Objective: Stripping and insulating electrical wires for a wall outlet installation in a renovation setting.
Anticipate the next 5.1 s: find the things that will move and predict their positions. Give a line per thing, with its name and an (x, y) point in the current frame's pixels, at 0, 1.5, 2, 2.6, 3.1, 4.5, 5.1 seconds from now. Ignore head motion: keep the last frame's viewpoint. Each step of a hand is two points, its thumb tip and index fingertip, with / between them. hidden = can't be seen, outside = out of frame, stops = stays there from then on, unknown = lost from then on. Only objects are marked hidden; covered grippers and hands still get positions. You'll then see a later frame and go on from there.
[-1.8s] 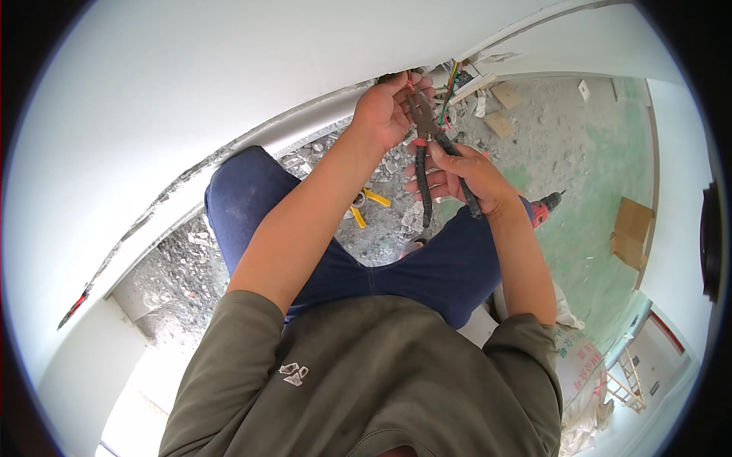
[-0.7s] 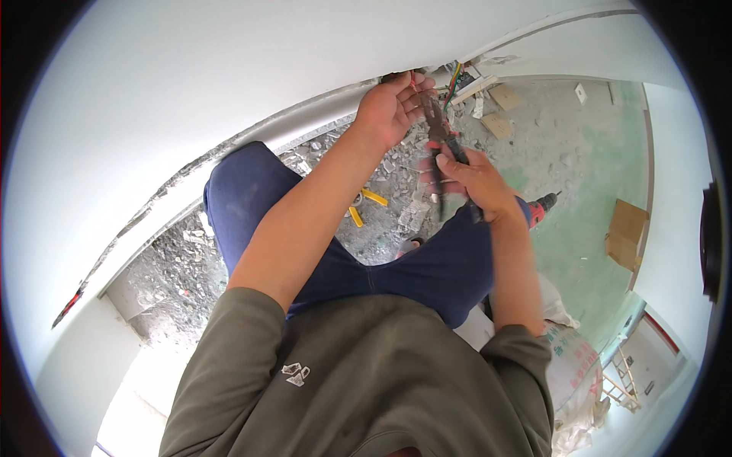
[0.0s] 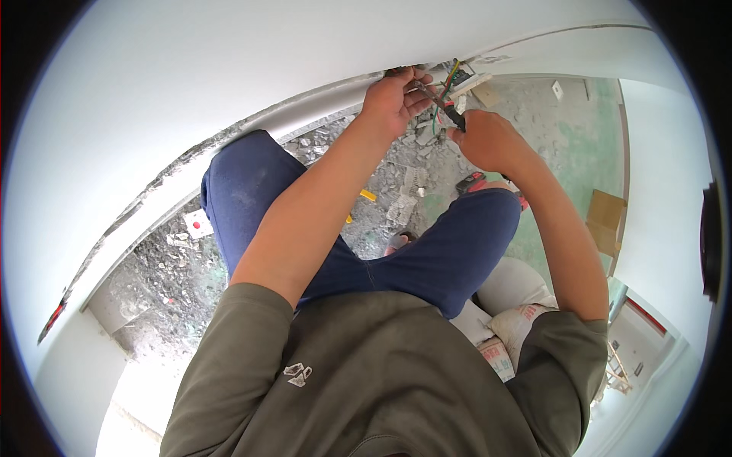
black-handled combination pliers: (455, 118) (425, 129) (428, 124) (444, 131) (457, 118) (434, 135) (451, 122)
right hand: (453, 131)/(472, 140) (425, 136)/(403, 144) (437, 122)/(403, 131) (440, 140)/(432, 141) (447, 131)/(451, 136) (430, 144)/(421, 149) (443, 127)/(447, 144)

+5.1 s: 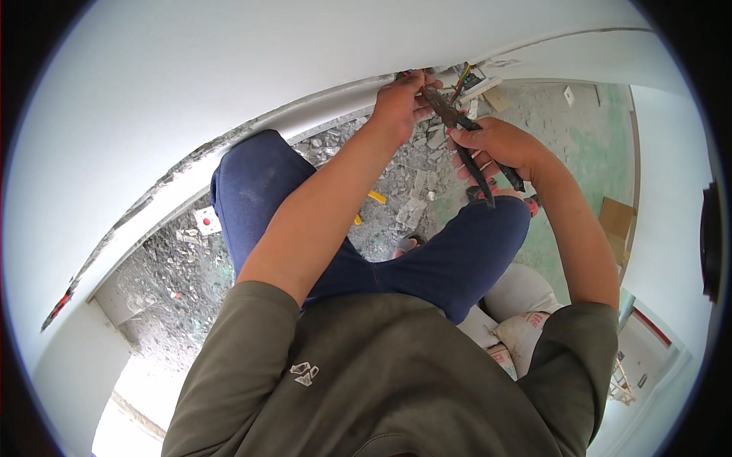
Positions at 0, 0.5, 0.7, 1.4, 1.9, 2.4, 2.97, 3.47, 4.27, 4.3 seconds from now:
black-handled combination pliers: (460, 126) (450, 126) (436, 129) (465, 122) (457, 123) (457, 123) (442, 129) (426, 127) (472, 124) (471, 122)
red electrical wires: (426, 81) (422, 80) (422, 80) (423, 81) (421, 80) (418, 77) (413, 75) (410, 74) (422, 82) (422, 82)
left hand: (418, 69)/(430, 77) (416, 70)/(426, 78) (416, 71)/(426, 79) (417, 70)/(428, 78) (416, 70)/(425, 77) (406, 71)/(427, 74) (400, 69)/(419, 78) (389, 69)/(406, 77) (415, 68)/(428, 75) (416, 68)/(428, 75)
right hand: (452, 131)/(456, 147) (457, 134)/(439, 154) (448, 133)/(414, 137) (459, 135)/(480, 143) (447, 135)/(459, 147) (442, 129)/(452, 141) (429, 138)/(430, 150) (433, 137)/(417, 147) (465, 132)/(481, 134) (466, 133)/(482, 135)

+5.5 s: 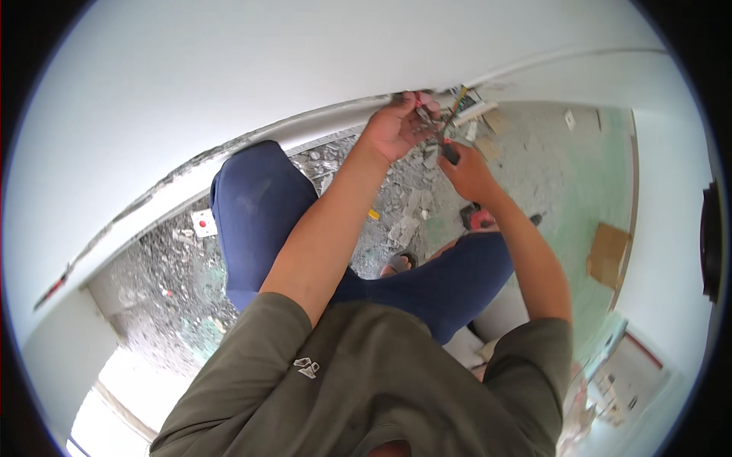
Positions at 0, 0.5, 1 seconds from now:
black-handled combination pliers: (450, 152) (429, 151) (436, 177)
right hand: (443, 158)/(447, 155) (435, 165)/(422, 170) (436, 177)/(416, 175)

